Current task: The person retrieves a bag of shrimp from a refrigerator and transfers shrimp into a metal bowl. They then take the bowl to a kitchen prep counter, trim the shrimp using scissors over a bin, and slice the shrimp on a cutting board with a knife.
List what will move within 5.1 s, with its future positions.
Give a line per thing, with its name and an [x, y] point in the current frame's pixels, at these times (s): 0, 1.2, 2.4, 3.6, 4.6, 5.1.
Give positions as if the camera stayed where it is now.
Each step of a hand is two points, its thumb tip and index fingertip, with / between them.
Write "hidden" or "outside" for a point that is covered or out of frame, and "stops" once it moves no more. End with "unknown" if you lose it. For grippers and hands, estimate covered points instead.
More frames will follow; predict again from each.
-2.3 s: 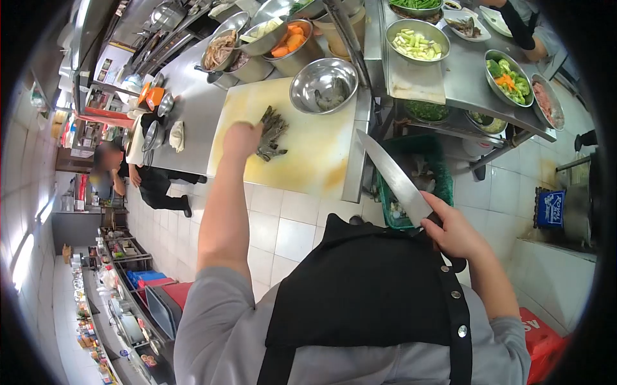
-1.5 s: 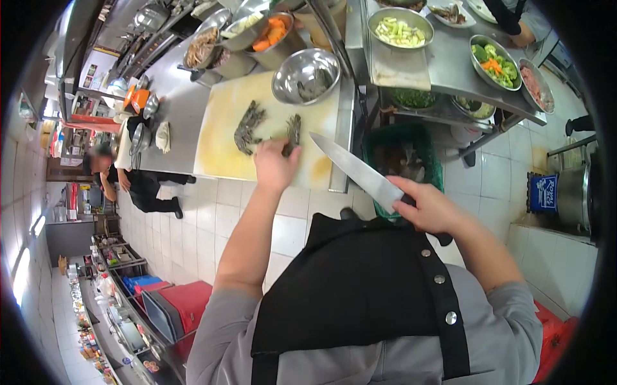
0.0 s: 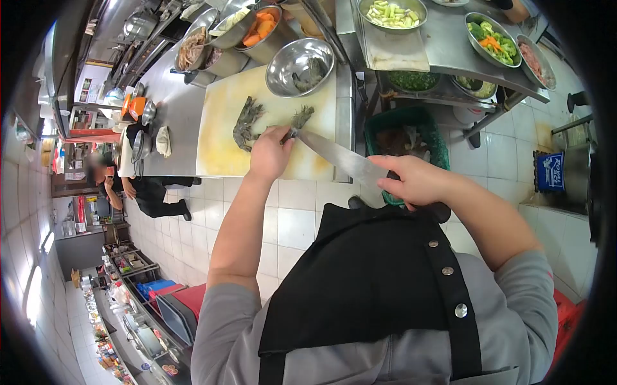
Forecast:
right hand: [384, 185]/[370, 163] [378, 180]/[367, 155] [385, 175]/[370, 152] [381, 185]/[367, 160] [379, 180]/[366, 156] [372, 178]/[359, 154]

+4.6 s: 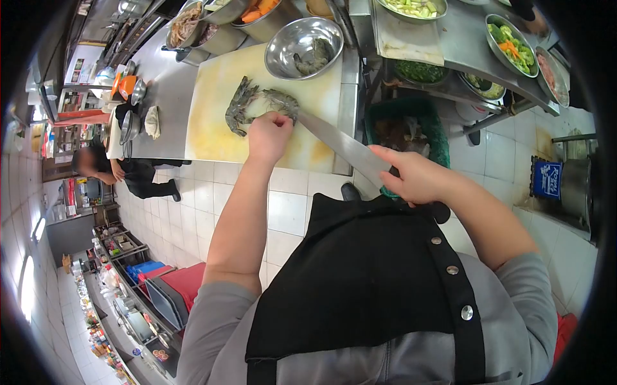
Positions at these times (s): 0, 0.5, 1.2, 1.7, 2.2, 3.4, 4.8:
large chef's knife with black handle: [362, 160] [358, 159] [357, 167] [383, 167] [390, 162] [374, 167] [376, 164]
raw grey shrimp: [288, 104] [285, 106] [284, 106] [288, 121] [256, 60] [299, 59] [299, 59]
raw grey shrimp: [242, 106] [242, 106] [242, 106] [242, 106] [242, 106] [293, 112] [295, 109]
left hand: [289, 121]/[284, 123] [290, 124]/[284, 126] [288, 109]/[283, 116] [292, 126]/[287, 133] [253, 64]/[252, 63] [291, 132]/[281, 120] [288, 130]/[283, 117]
right hand: [385, 178]/[371, 150] [376, 176]/[363, 148] [381, 190]/[369, 160] [405, 188]/[395, 155] [413, 190]/[405, 155] [400, 189]/[385, 162] [401, 186]/[387, 161]

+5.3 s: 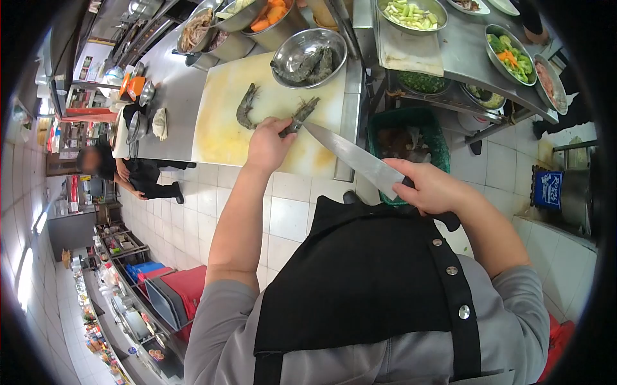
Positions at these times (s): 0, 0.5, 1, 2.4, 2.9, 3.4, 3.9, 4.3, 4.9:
large chef's knife with black handle: [375, 170] [375, 169] [372, 165] [366, 174] [361, 165] [360, 170] [362, 172] [363, 181] [367, 180]
raw grey shrimp: [300, 116] [303, 118] [302, 107] [297, 114] [293, 111] [290, 114] [288, 116] stops
left hand: [293, 135]/[289, 122] [291, 136]/[291, 121] [292, 126]/[289, 124] [292, 134]/[288, 134] [290, 129]/[287, 129] [290, 127]/[286, 128] [288, 132]/[285, 134] stops
right hand: [398, 191]/[386, 168] [400, 187]/[383, 163] [392, 182]/[376, 163] [388, 190]/[373, 167] [376, 176]/[358, 152] [376, 182]/[362, 158] [380, 185]/[366, 163] [383, 193]/[367, 173] [389, 191]/[369, 175]

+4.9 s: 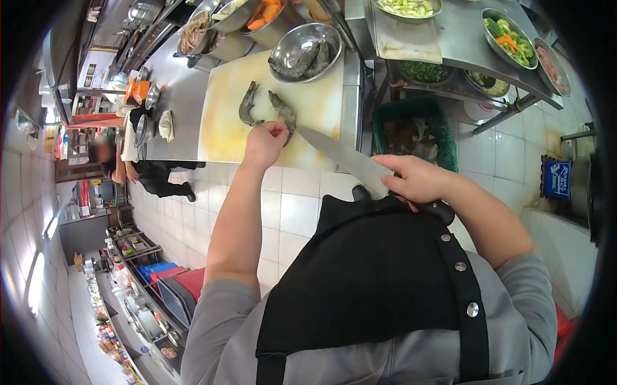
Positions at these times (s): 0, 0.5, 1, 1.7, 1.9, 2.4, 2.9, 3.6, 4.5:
large chef's knife with black handle: [367, 171] [364, 174] [365, 170] [364, 169] [362, 166] [361, 167] [360, 172] [353, 172] [382, 165]
raw grey shrimp: [287, 115] [286, 113] [288, 116] [288, 114] [288, 114] [287, 116] [286, 119] [286, 120] [268, 123]
left hand: [288, 131]/[283, 130] [286, 120]/[283, 128] [288, 121]/[286, 127] [290, 128]/[285, 126] [289, 128]/[286, 128] [288, 134]/[285, 135] [287, 137]/[285, 138] [290, 121]/[279, 129] [270, 121]/[269, 123]
right hand: [389, 182]/[370, 166] [389, 188]/[373, 168] [386, 182]/[367, 163] [382, 179]/[364, 164] [377, 177]/[360, 162] [377, 177]/[361, 164] [377, 181]/[363, 164] [375, 184]/[362, 162] [415, 188]/[399, 163]

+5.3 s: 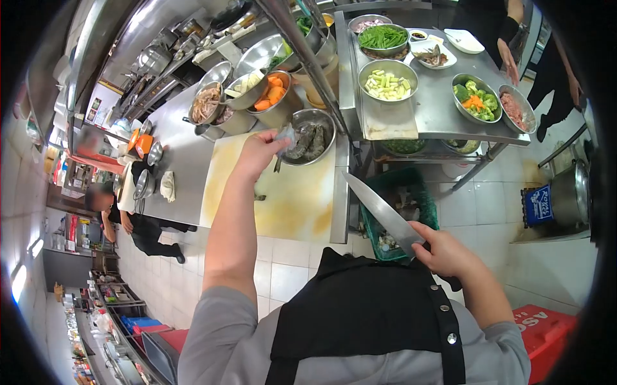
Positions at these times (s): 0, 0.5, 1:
large chef's knife with black handle: [397, 227] [383, 228] [370, 230]
raw grey shrimp: [286, 141] [300, 148] [300, 148]
raw grey shrimp: [256, 191] [250, 179] [298, 193]
left hand: [287, 143]/[287, 138] [253, 190]/[243, 189] [302, 212]/[293, 202]
right hand: [417, 248]/[412, 224] [405, 251]/[399, 228] [392, 244]/[380, 225]

